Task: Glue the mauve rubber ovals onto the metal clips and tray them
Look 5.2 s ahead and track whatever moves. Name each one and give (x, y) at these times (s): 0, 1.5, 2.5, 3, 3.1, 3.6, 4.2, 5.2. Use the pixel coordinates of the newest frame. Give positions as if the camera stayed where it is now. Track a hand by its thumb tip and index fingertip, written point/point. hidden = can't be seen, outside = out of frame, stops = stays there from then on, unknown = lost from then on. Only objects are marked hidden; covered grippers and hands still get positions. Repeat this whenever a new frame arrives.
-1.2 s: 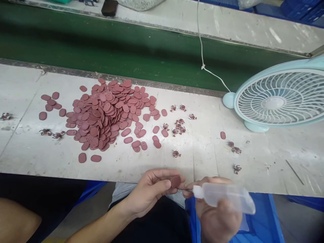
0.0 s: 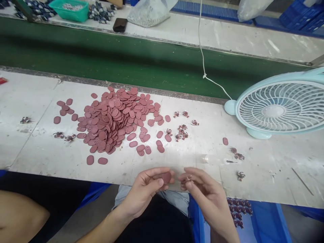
mauve rubber oval: (165, 178) (177, 182) (260, 232) (249, 222) (249, 223) hidden hidden hidden
mauve rubber oval: hidden hidden (157, 155) (156, 160) (156, 161) (156, 167) (143, 174) (152, 173)
left hand: (165, 179)/(169, 170) (174, 182)/(175, 185) (163, 159)/(163, 151) unknown
right hand: (187, 180)/(185, 170) (184, 185)/(181, 178) (265, 229)/(265, 229) (246, 217)/(248, 216) (245, 216)/(248, 215) (294, 229)/(287, 230) (168, 144)/(168, 130) (177, 144)/(179, 132)

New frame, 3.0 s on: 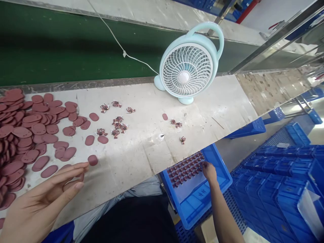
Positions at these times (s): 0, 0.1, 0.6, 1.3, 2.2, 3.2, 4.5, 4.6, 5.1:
translucent glue bottle: (156, 140) (156, 140) (156, 140) (156, 140) (156, 140) (145, 161) (136, 182) stops
mauve rubber oval: (79, 177) (78, 179) (77, 186) (46, 213) (65, 201) (99, 194) (101, 191) stops
bunch of metal clips: (118, 126) (118, 126) (118, 126) (115, 124) (123, 127) (113, 137) stops
right hand: (201, 163)/(202, 161) (200, 163)/(202, 161) (217, 157)/(215, 159) (100, 147)/(93, 131) (113, 142)/(111, 128) (142, 163)/(134, 165) (121, 186)/(118, 178) (119, 186)/(117, 177) (122, 190)/(118, 180)

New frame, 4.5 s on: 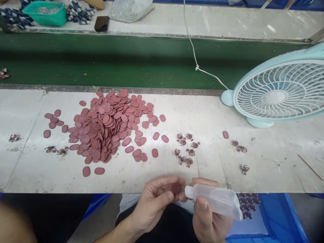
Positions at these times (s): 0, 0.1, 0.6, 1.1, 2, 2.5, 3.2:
translucent glue bottle: (215, 200) (213, 199) (213, 201) (215, 202) (231, 162) stops
mauve rubber oval: (175, 188) (175, 189) (175, 188) (175, 188) (164, 179) (174, 189) (174, 186)
metal clip: (189, 162) (189, 162) (189, 162) (189, 162) (190, 163) (180, 187) (179, 183)
left hand: (174, 193)/(176, 180) (174, 193)/(176, 180) (175, 193)/(177, 180) (174, 193)/(177, 180) (161, 181)/(163, 173) (172, 195)/(173, 181) (173, 191)/(172, 195)
right hand: (197, 195)/(194, 185) (194, 194)/(191, 184) (195, 198)/(192, 186) (194, 200)/(191, 186) (193, 169)/(187, 161) (181, 196)/(179, 188) (178, 190)/(176, 185)

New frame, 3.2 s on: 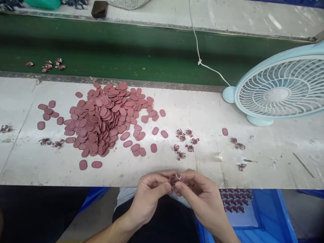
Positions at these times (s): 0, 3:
left hand: (172, 185)/(171, 189) (148, 180)/(152, 170)
right hand: (177, 184)/(175, 180) (249, 178)/(239, 167)

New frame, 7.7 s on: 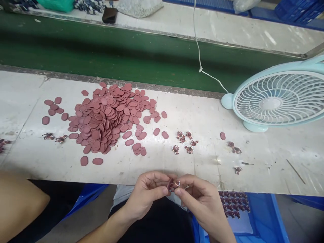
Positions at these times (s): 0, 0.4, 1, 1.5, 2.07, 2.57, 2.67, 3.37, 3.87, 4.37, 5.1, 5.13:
translucent glue bottle: (229, 161) (229, 161) (229, 161) (229, 161) (229, 161) (229, 161) (229, 161) (229, 161) (234, 169) (221, 189) (228, 202) (225, 202)
mauve rubber oval: (171, 185) (172, 184) (174, 181) (179, 183) (277, 221) (251, 225) (250, 223) hidden hidden hidden hidden hidden
mauve rubber oval: (165, 135) (165, 135) (165, 135) (165, 135) (164, 135) (165, 155) (162, 161) (158, 169) (178, 183) stops
metal clip: (177, 184) (177, 182) (179, 179) (186, 180) (290, 226) (247, 218) (247, 218) hidden hidden hidden hidden hidden
left hand: (170, 189)/(169, 181) (171, 188)/(169, 189) (172, 185)/(172, 191) (175, 186)/(175, 188) (173, 141)/(172, 138) (169, 153)/(167, 152) (168, 158)/(164, 156) (161, 168)/(160, 162) (175, 183)/(179, 176) (180, 194)/(181, 175) (179, 186)/(180, 176) (178, 186)/(180, 176)
right hand: (175, 188)/(174, 184) (175, 187)/(174, 183) (177, 185)/(175, 181) (185, 183)/(182, 180) (284, 223)/(280, 221) (247, 218)/(250, 218) (245, 217)/(248, 216) (269, 209)/(261, 206) (245, 165)/(228, 160) (226, 188)/(209, 180) (215, 198)/(216, 187) (212, 198)/(215, 187)

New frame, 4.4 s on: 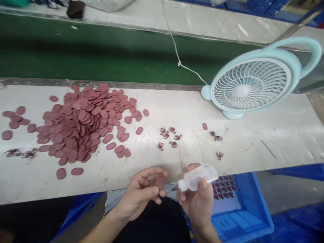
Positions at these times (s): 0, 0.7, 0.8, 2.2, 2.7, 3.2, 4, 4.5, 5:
translucent glue bottle: (198, 178) (203, 189) (201, 190) (206, 181) (206, 150) stops
mauve rubber oval: (160, 182) (163, 180) (162, 180) (159, 182) (145, 176) (141, 174) (151, 180) (153, 177) (154, 178)
metal clip: (174, 144) (174, 144) (174, 144) (174, 144) (174, 144) (174, 150) (159, 176) (161, 174) (161, 173)
left hand: (161, 190)/(162, 171) (160, 182)/(162, 172) (160, 182)/(162, 172) (157, 185)/(160, 174) (144, 176)/(148, 168) (140, 176)/(142, 167) (152, 186)/(150, 185) (153, 184)/(153, 185) (154, 184)/(154, 185)
right hand: (201, 176)/(188, 171) (192, 187)/(194, 177) (190, 188)/(192, 177) (208, 173)/(197, 168) (206, 155)/(197, 150) (175, 152)/(173, 150) (155, 180)/(157, 178) (157, 180)/(159, 177) (159, 180)/(160, 178)

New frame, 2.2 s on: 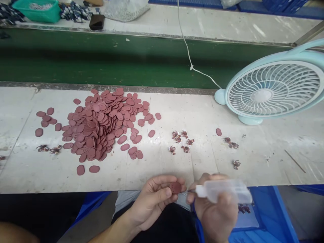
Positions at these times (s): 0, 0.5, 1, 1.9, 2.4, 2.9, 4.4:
translucent glue bottle: (224, 191) (221, 157) stops
mauve rubber oval: (175, 188) (160, 179) (156, 177) (167, 184) (169, 182) (170, 183) (263, 216)
metal clip: (186, 149) (186, 149) (186, 155) (173, 181) (175, 179) (176, 178) hidden
left hand: (172, 190)/(175, 179) (158, 180)/(162, 171) (155, 180)/(157, 171) (167, 191)/(165, 190) (168, 189)/(168, 190) (169, 189)/(169, 190) unknown
right hand: (230, 184)/(216, 176) (224, 164)/(213, 157) (188, 157)/(185, 155) (171, 185)/(172, 183) (173, 185)/(174, 183) (175, 185)/(175, 183) (261, 210)/(263, 209)

